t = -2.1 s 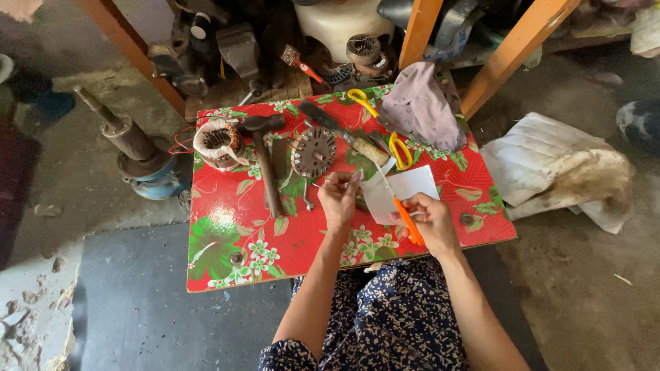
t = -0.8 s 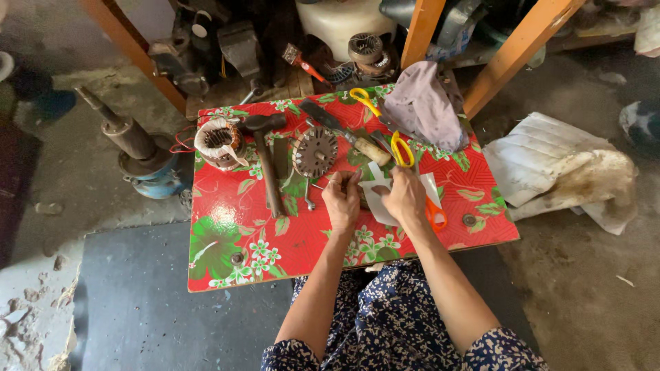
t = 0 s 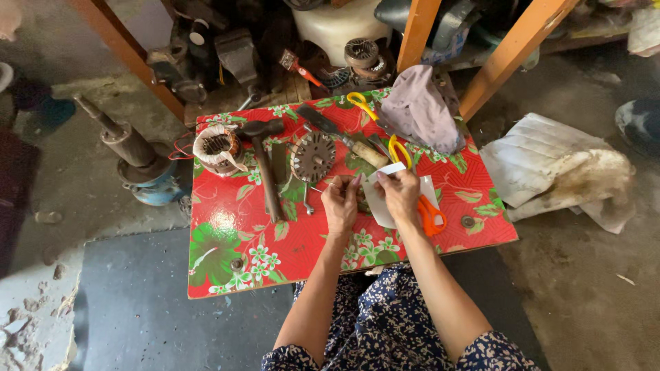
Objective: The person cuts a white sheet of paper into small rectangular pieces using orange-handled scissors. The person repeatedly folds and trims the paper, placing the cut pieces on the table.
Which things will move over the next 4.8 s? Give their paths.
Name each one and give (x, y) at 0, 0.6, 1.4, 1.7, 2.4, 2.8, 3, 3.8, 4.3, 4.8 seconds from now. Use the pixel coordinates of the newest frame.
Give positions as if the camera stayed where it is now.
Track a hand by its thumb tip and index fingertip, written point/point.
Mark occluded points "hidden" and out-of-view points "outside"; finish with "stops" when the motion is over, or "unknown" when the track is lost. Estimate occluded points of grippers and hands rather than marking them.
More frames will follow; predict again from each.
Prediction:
white paper strip: (388, 170) (381, 170) (380, 170) (378, 176) (378, 172) (376, 172) stops
right hand: (380, 174)/(380, 172) (371, 175)/(370, 172) (368, 178)/(368, 173) (366, 179)/(364, 176) (366, 179)/(361, 181) (366, 179)/(362, 179) (362, 181)/(361, 179) (365, 182)/(361, 177) (363, 183)/(363, 178) (364, 184)/(363, 182)

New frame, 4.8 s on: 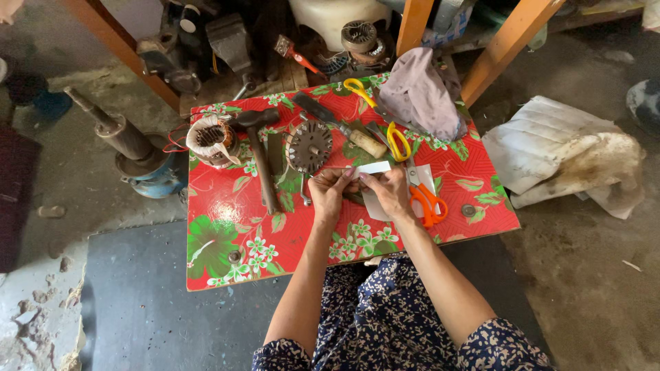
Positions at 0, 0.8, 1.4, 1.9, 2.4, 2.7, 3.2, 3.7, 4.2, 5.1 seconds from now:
orange-handled scissors: (423, 195) (423, 195) (423, 195) (423, 195) (423, 195) (423, 195) (414, 193) (413, 191) (419, 225) (380, 209)
right hand: (362, 177)/(362, 174) (363, 170)/(360, 173) (362, 173)/(362, 171) (363, 172)/(361, 172) (363, 171)/(359, 174) (363, 174)/(363, 173) (413, 212)/(420, 195) (415, 207)/(428, 189) (429, 243)/(425, 226) (378, 220)/(380, 218)

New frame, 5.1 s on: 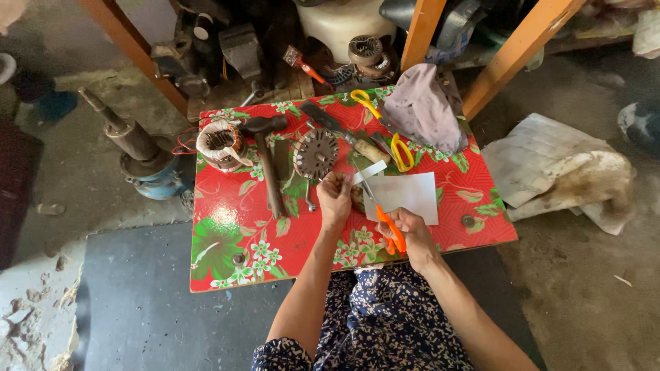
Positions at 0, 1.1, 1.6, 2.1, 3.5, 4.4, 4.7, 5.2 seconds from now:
orange-handled scissors: (383, 214) (380, 210) (382, 211) (383, 214) (422, 208) stops
right hand: (380, 225)/(383, 223) (382, 218)/(384, 224) (382, 219)/(387, 226) (382, 222)/(387, 223) (371, 179)/(385, 178) (380, 177)/(379, 172) (378, 174)/(375, 169) (369, 180)/(379, 163)

